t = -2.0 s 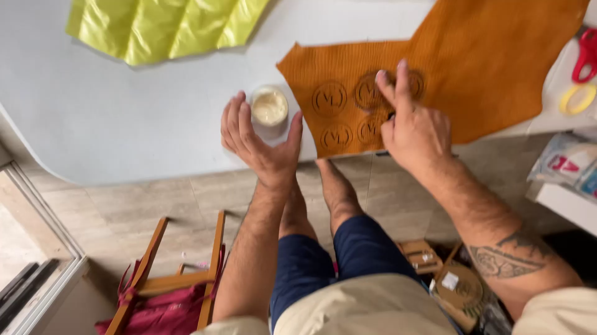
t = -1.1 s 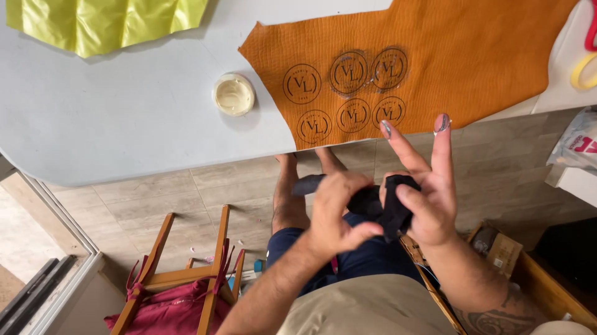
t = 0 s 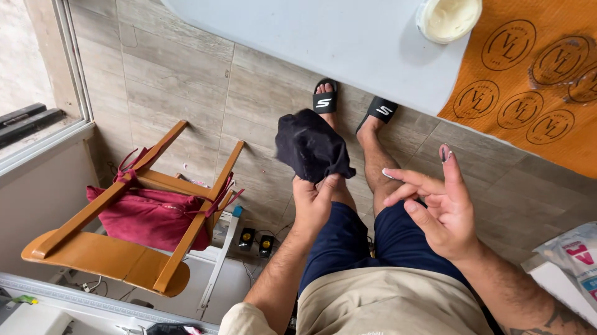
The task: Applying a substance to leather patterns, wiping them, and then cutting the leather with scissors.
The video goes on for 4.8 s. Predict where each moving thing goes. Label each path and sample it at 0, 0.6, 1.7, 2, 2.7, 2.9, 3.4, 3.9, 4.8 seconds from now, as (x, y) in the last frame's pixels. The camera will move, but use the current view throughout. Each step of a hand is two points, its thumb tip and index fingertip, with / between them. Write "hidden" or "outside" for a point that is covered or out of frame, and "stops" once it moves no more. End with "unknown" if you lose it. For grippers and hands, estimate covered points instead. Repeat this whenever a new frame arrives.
black cloth rag: (312, 147) (369, 142) (368, 139) (377, 140) (388, 141) (392, 160) (386, 162) (396, 181) (467, 177)
left hand: (334, 173)/(332, 179) (332, 169)/(343, 179) (337, 163)/(350, 160) (341, 161)/(356, 158) (349, 156)/(365, 151) (348, 164)/(361, 166) (351, 175)/(354, 178) (404, 184)/(383, 198) (457, 187)/(456, 155)
right hand: (409, 203)/(449, 149) (366, 202)/(397, 155) (389, 210)/(406, 162) (389, 221)/(385, 165) (411, 209)/(409, 196) (430, 202)/(448, 170) (433, 222)/(433, 210) (432, 201)/(425, 192) (462, 196)/(475, 177)

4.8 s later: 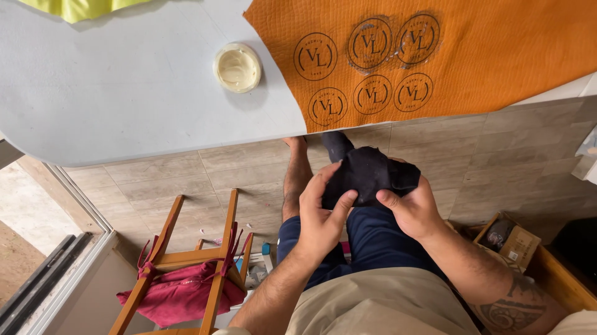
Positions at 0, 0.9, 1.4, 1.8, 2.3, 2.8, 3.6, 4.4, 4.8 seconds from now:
black cloth rag: (366, 173) (518, 63) (470, 71) (457, 78) (445, 67) (431, 77) (433, 67) (434, 70) (415, 71)
left hand: (354, 190)/(339, 162) (366, 146)/(365, 138) (309, 98)/(304, 96) (306, 99)/(304, 95) (304, 99)/(303, 95) (306, 100)/(304, 93) (305, 99)/(306, 94) (304, 98)/(305, 92) (298, 101)/(301, 92)
right hand: (376, 189)/(379, 166) (517, 88)/(518, 50) (423, 42)/(429, 29) (405, 53)/(415, 50) (407, 23)/(421, 12) (394, 32)/(401, 26) (420, 0)/outside (385, 66)/(394, 60) (372, 23)/(383, 22)

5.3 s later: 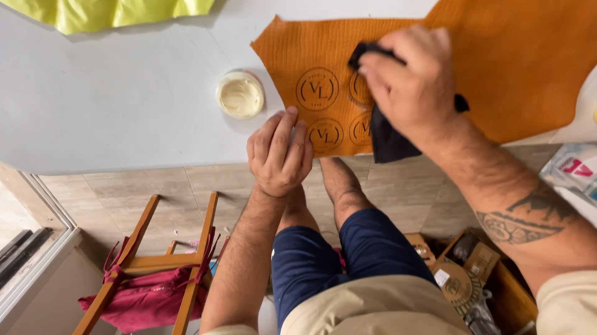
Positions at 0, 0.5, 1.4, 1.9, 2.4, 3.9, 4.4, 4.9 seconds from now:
black cloth rag: (390, 116) (391, 114) (372, 106) (373, 119) (383, 106) (432, 116) (422, 112) (383, 112)
left hand: (298, 135)/(304, 124) (299, 134)/(303, 123) (298, 132)/(302, 122) (296, 129)/(305, 119) (299, 120)/(301, 112) (302, 130)/(304, 123) (298, 127)/(300, 124) (302, 131)/(304, 123)
right hand: (363, 62)/(366, 60) (375, 51)/(377, 57) (347, 98)/(352, 98) (356, 90)/(350, 89) (375, 59)/(377, 63) (432, 70)/(436, 70) (424, 59)/(423, 59) (365, 86)/(372, 97)

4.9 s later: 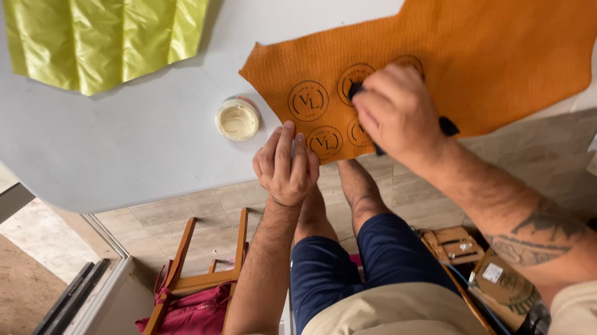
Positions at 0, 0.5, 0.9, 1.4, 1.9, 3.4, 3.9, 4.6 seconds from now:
black cloth rag: (378, 116) (384, 119) (375, 116) (395, 118) (412, 115) (375, 127) (428, 120) (322, 221)
left hand: (301, 146)/(302, 138) (300, 147)/(302, 135) (299, 146)/(302, 135) (299, 148)/(302, 138) (300, 146)/(302, 138) (296, 153)/(296, 144) (296, 151)/(296, 141) (329, 245)/(310, 198)
right hand: (356, 94)/(364, 103) (356, 103)/(363, 110) (356, 103)/(357, 109) (375, 78)/(379, 76) (399, 92)/(403, 92) (337, 83)/(341, 88) (427, 71)/(436, 76) (332, 218)/(325, 213)

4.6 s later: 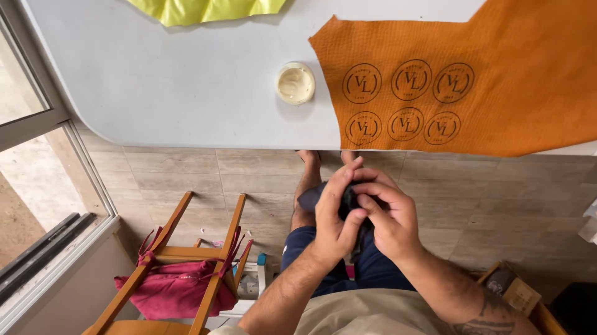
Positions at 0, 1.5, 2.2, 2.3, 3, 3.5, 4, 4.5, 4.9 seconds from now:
black cloth rag: (341, 202) (176, 82) stops
left hand: (361, 211)/(350, 165) (292, 103)/(259, 69) (352, 140)/(348, 113) (357, 135)/(351, 108) (401, 136)/(378, 105) (384, 151)/(357, 113) stops
right hand: (360, 195)/(353, 189) (303, 120)/(297, 94) (482, 143)/(549, 107) (483, 137)/(561, 94) (409, 180)/(418, 118) (400, 184)/(407, 116) (392, 166)/(423, 107) (412, 171)/(394, 138) (388, 177)/(395, 114)

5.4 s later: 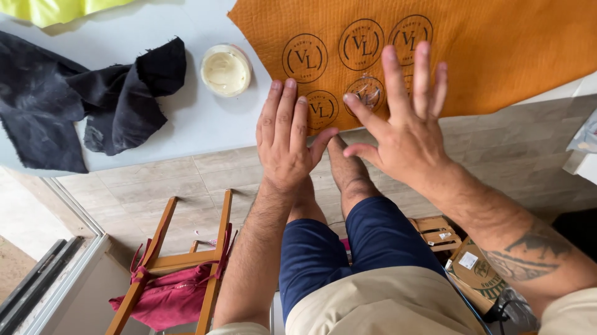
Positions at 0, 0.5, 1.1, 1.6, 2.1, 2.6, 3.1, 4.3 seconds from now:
right hand: (342, 161)/(341, 92) (356, 155)/(354, 89) (340, 162)/(362, 93) (363, 162)/(371, 85) (346, 158)/(342, 101) (333, 158)/(342, 100) (357, 151)/(364, 96) (353, 149)/(382, 93)

